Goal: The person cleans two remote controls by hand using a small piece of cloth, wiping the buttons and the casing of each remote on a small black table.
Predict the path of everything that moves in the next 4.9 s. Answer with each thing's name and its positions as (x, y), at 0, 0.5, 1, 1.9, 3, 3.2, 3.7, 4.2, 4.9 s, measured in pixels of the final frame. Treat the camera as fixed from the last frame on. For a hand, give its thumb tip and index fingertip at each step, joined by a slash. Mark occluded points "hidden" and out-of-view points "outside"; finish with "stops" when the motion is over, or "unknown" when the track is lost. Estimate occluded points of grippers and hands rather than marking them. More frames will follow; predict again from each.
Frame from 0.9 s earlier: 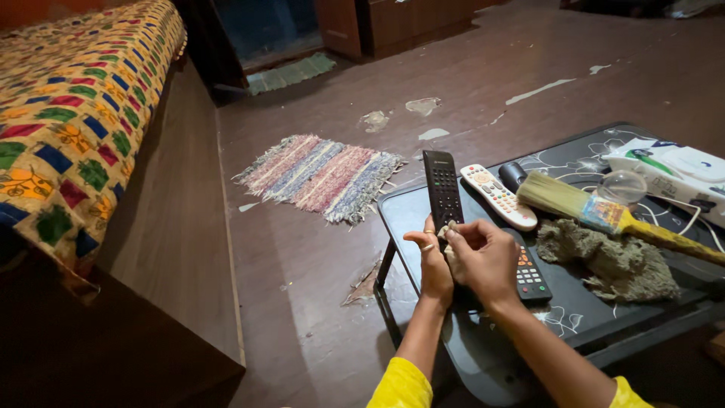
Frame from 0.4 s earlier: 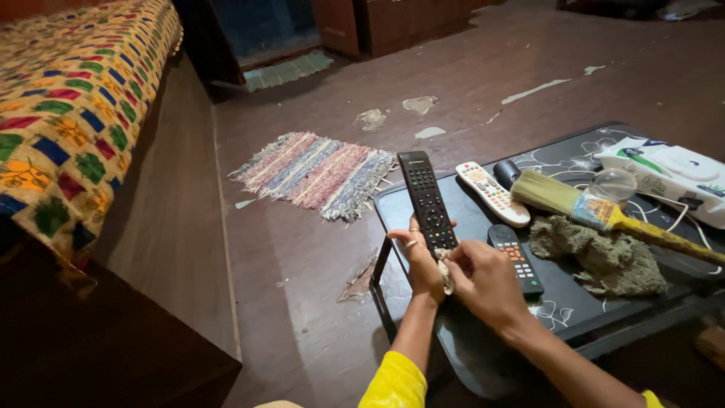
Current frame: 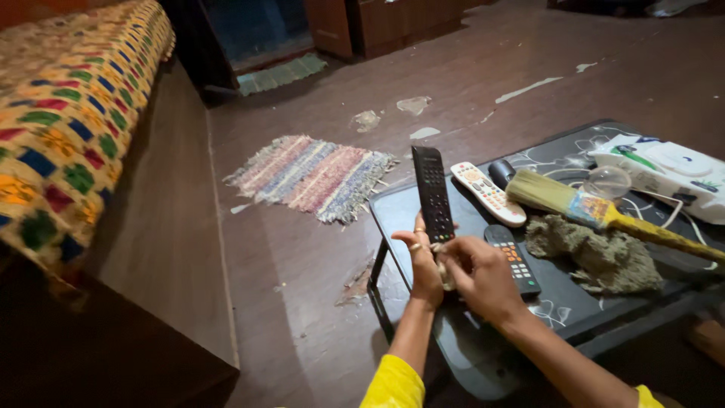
long black remote control: (436, 212) (446, 211) (452, 210) (447, 201) (462, 211) (455, 207) (454, 213) (461, 205) (470, 192)
small beige wiping cloth: (443, 265) (448, 234) (454, 254) (473, 241) (463, 208) (453, 215) (459, 253) (455, 252) (448, 215)
left hand: (392, 234)/(432, 202) (391, 234)/(433, 205) (403, 228)/(443, 209) (407, 225)/(454, 207) (414, 223)/(457, 214) (410, 224)/(451, 210) (398, 225)/(450, 213) (407, 221)/(445, 221) (450, 223)/(457, 223)
right hand: (444, 259)/(445, 253) (455, 237)/(457, 223) (467, 275)/(455, 264) (482, 239)/(476, 225) (471, 219)/(466, 205) (465, 229)/(454, 212) (479, 276)/(461, 259) (474, 289)/(451, 268) (466, 230)/(453, 217)

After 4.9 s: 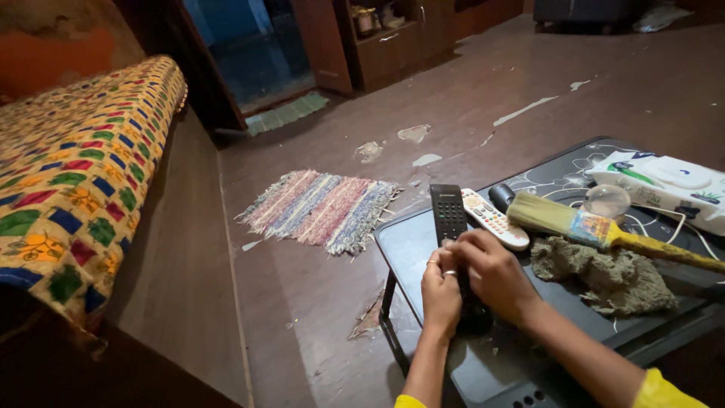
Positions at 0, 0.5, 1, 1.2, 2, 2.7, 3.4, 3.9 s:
long black remote control: (452, 232) (455, 246) (494, 248) (500, 244) (536, 259) stops
small beige wiping cloth: (447, 244) (516, 218) (496, 238) (497, 240) (495, 242) (466, 246) (480, 242) (481, 285)
left hand: (450, 250)/(458, 249) (444, 254)/(444, 254) (459, 256)/(423, 249) (465, 256)/(419, 245) (488, 246)/(477, 243) (470, 234)/(459, 240) (444, 215)/(446, 221) (475, 322)/(475, 304)
right hand: (466, 258)/(452, 245) (532, 215)/(531, 197) (510, 235)/(513, 213) (508, 231)/(515, 219) (507, 231)/(508, 229) (483, 277)/(494, 244) (513, 226)/(510, 227) (504, 258)/(499, 252)

